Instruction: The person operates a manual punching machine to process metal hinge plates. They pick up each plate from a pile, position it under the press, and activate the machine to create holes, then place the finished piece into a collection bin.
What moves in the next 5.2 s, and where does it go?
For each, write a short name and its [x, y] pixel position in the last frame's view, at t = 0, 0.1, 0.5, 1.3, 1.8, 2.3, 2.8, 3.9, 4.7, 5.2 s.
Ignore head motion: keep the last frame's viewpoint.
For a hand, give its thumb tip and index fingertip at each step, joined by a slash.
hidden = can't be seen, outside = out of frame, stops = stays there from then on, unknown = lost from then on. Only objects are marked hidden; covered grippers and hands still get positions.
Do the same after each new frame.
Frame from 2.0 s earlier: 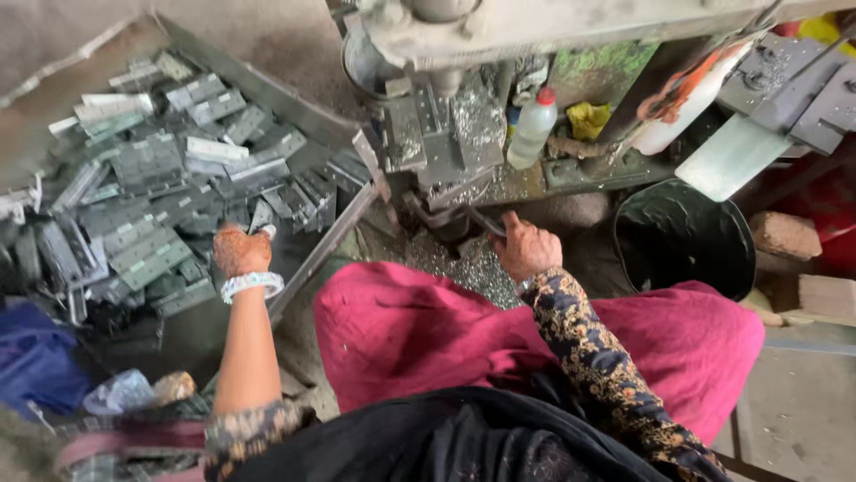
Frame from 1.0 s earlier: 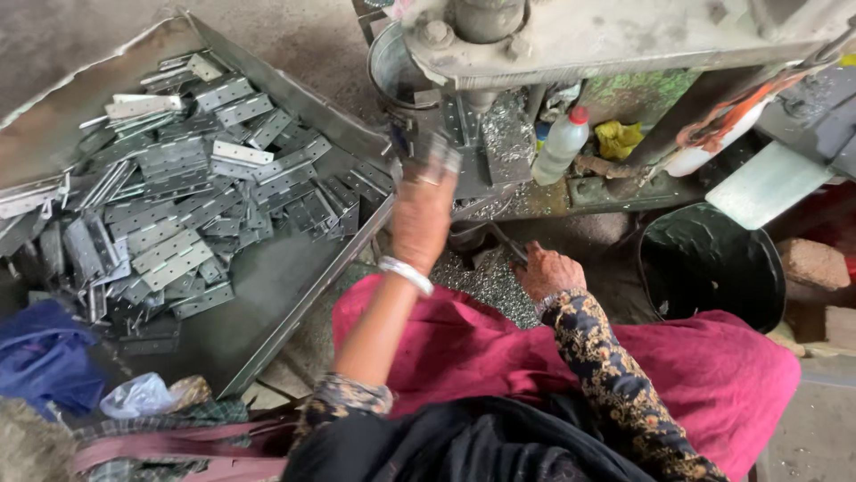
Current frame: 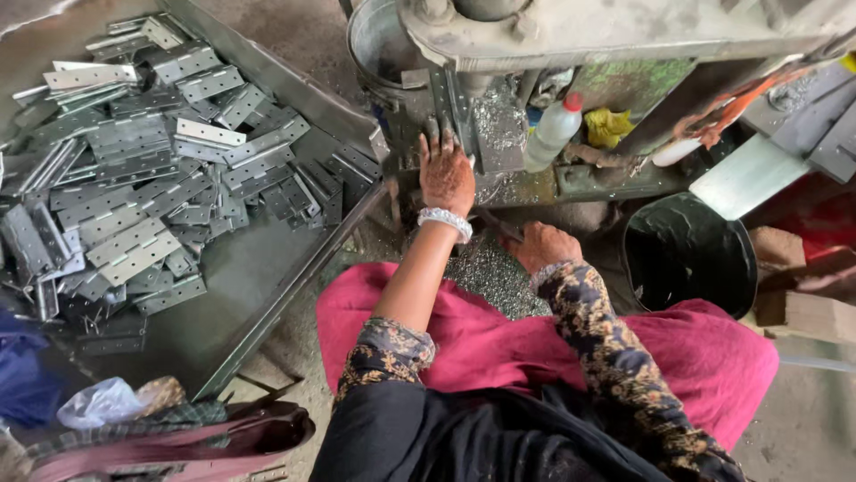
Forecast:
bent metal press lever: [498, 225] [499, 246] [496, 239] [494, 223] [504, 228] [503, 226] [501, 237] [502, 235] [487, 214] [503, 225]
steel hinge plate: [455, 127] [451, 112] [453, 106] [455, 126] [467, 132] [457, 129] [455, 117] [452, 104] stops
steel hinge plate: hidden hidden hidden hidden hidden hidden hidden hidden [304, 190] [468, 171]
left hand: [471, 160]/[455, 142] [468, 160]/[456, 143] [462, 149]/[451, 128] [468, 159]/[449, 137] [487, 149]/[482, 148] [480, 156]/[454, 137] [475, 154]/[457, 135] [463, 144]/[456, 126] [301, 192]/[293, 186] [485, 189]/[471, 189]
right hand: [510, 248]/[536, 245] [503, 258]/[527, 260] [502, 258]/[524, 255] [502, 241]/[522, 227] [502, 238]/[521, 224] [506, 239]/[532, 235] [506, 259]/[527, 254] [515, 268]/[533, 258] [505, 232]/[521, 218] [503, 239]/[523, 224]

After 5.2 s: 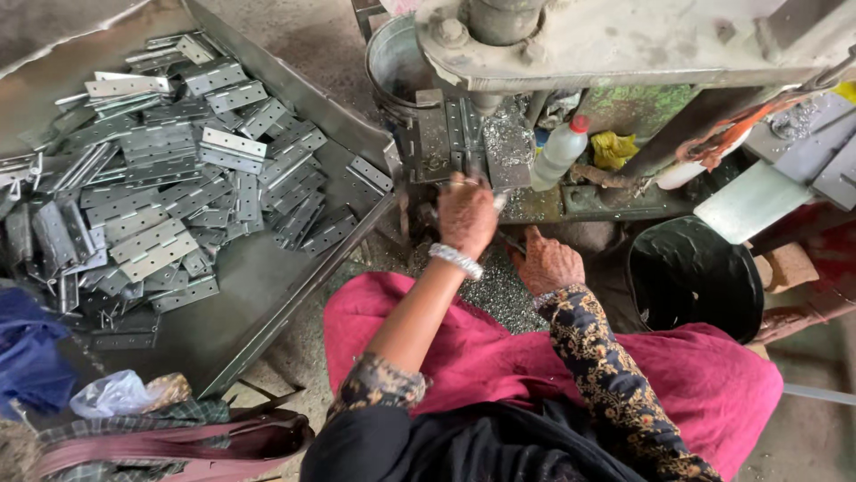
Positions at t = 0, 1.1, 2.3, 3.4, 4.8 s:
bent metal press lever: [510, 241] [506, 257] [503, 260] [507, 235] [508, 250]
steel hinge plate: [463, 125] [461, 98] hidden hidden hidden
steel hinge plate: [476, 187] [465, 139] [457, 117] [466, 154] [460, 124]
left hand: [493, 205]/[478, 205] [472, 175]/[468, 161] [468, 154]/[462, 138] [485, 179]/[466, 165] [478, 158]/[465, 142]
right hand: [509, 254]/[529, 240] [511, 280]/[533, 277] [508, 289]/[523, 282] [509, 249]/[530, 240] [513, 273]/[537, 276]

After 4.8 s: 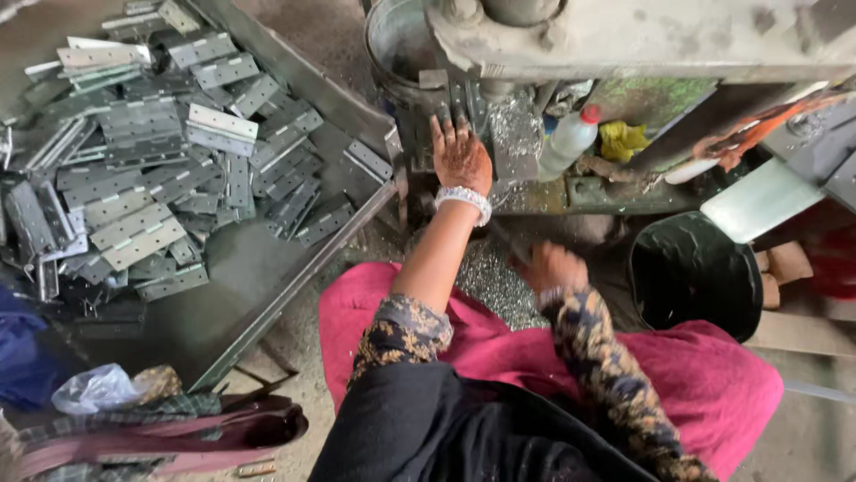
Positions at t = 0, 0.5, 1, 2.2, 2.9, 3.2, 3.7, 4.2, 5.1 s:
bent metal press lever: [507, 241] [507, 227] [501, 224] [507, 245] [505, 255] [505, 243] [506, 255] [503, 253] [511, 223]
steel hinge plate: hidden hidden [335, 158] [470, 145] [466, 139] [469, 130] [467, 117] [462, 109] [471, 165]
left hand: [480, 144]/[467, 126] [346, 190]/[330, 176] [334, 173]/[321, 175] [486, 171]/[465, 148] [486, 177]/[469, 157] [484, 164]/[469, 144] [478, 153]/[469, 136] [476, 140]/[469, 132] [490, 194]/[473, 178]
right hand: [511, 265]/[536, 268] [529, 231]/[547, 215] [520, 224]/[530, 216] [508, 266]/[532, 265] [503, 273]/[526, 274] [506, 262]/[532, 268] [502, 275]/[527, 273] [502, 285]/[520, 280] [513, 237]/[536, 218]

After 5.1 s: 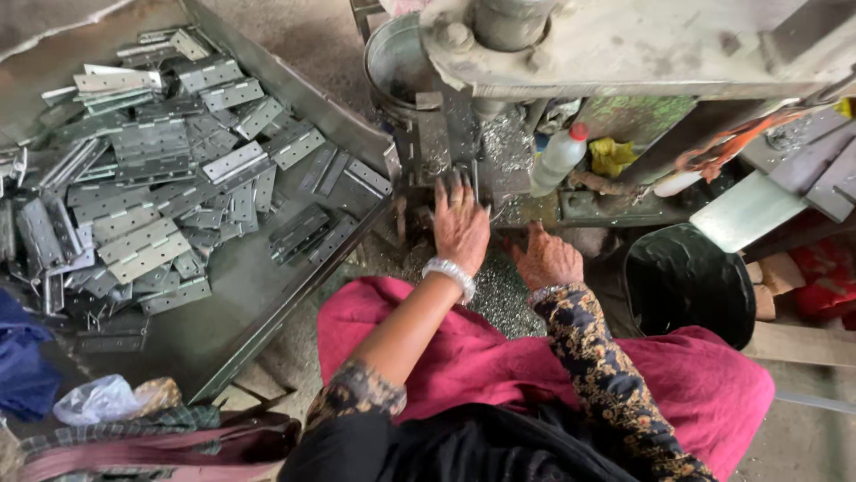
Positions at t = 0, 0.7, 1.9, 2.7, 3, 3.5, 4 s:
bent metal press lever: [507, 234] [505, 248] [504, 247] [508, 259] [498, 238] stops
steel hinge plate: [467, 178] [465, 165] [463, 127] stops
steel hinge plate: hidden hidden hidden hidden [317, 218] [377, 198] [468, 175]
left hand: [486, 206]/[469, 191] [479, 188]/[462, 163] [472, 169]/[462, 158] [462, 169]/[459, 154] [331, 220]/[297, 196] [369, 205]/[366, 189] [487, 201]/[463, 187]
right hand: [509, 248]/[531, 229] [509, 263]/[538, 271] [508, 276]/[533, 270] [515, 283]/[533, 273] [518, 238]/[536, 228] [510, 262]/[530, 253] [508, 264]/[527, 262]

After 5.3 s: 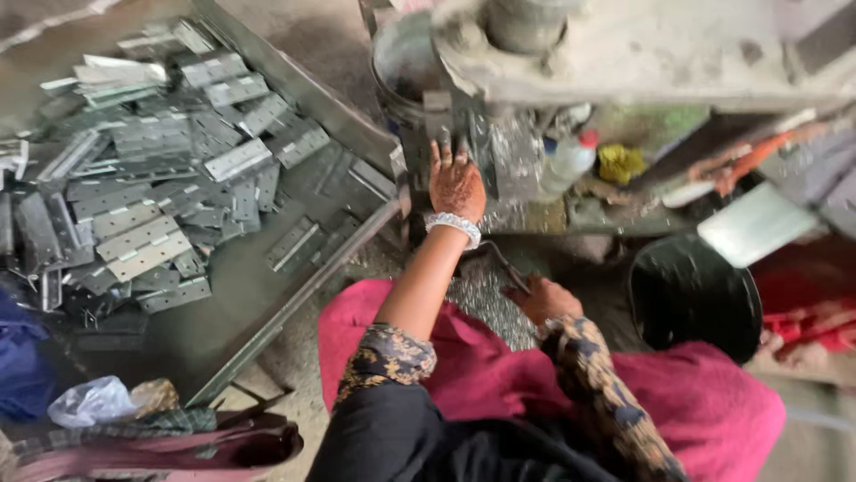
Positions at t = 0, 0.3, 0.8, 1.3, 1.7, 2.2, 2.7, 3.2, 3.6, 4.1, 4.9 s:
bent metal press lever: [506, 266] [504, 269] [514, 230] [506, 237] [506, 267] [505, 269] [503, 254] [506, 253] [509, 258] [505, 242] [501, 244]
steel hinge plate: [465, 139] [464, 126] [504, 191] [472, 175] [469, 164] [469, 158] [467, 136] [470, 127] stops
left hand: [476, 169]/[469, 156] [474, 151]/[467, 137] [474, 206]/[489, 186] [492, 203]/[471, 182] [487, 193]/[471, 177] [486, 188]/[471, 165] [480, 174]/[470, 157] [480, 162]/[470, 145] [442, 188]/[438, 164] [315, 231]/[288, 213] [322, 217]/[319, 211]
right hand: [510, 302]/[524, 282] [504, 296]/[521, 291] [520, 228]/[543, 211] [511, 247]/[534, 232] [503, 292]/[527, 298] [504, 287]/[528, 287] [510, 279]/[535, 275] [513, 274]/[538, 267] [519, 285]/[544, 264] [527, 250]/[548, 230] [509, 255]/[531, 242]

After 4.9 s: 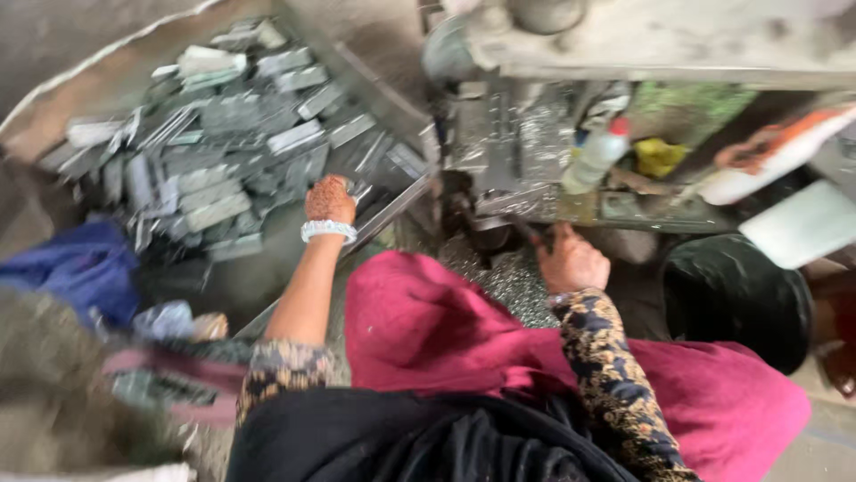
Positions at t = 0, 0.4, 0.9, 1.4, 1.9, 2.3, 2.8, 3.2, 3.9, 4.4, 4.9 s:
bent metal press lever: [528, 232] [530, 239] [531, 260] [534, 253] [533, 256] [536, 261] [536, 262] [537, 218] [531, 227] [534, 252] [533, 246]
steel hinge plate: [500, 112] [500, 112] [502, 102] [503, 93] [506, 90] hidden hidden hidden hidden hidden hidden
steel hinge plate: [350, 189] [499, 165] [505, 146] [505, 135] [507, 135] [506, 125] [507, 114] [505, 160] [505, 162] [505, 150] [504, 138]
left hand: [362, 194]/[361, 190] [514, 183]/[497, 158] [520, 171]/[500, 159] [513, 171]/[504, 153] [506, 178]/[504, 160] [509, 163]/[502, 146] [512, 152]/[507, 144] [496, 193]/[498, 173] [513, 187]/[499, 169] [516, 176]/[503, 157] [509, 175]/[500, 153]
right hand: [536, 242]/[559, 232] [535, 261]/[556, 245] [532, 276]/[554, 275] [535, 276]/[558, 280] [531, 279]/[556, 283] [535, 278]/[560, 284] [535, 286]/[560, 288] [542, 220]/[565, 202] [539, 232]/[563, 218] [536, 266]/[562, 262] [532, 263]/[564, 258]

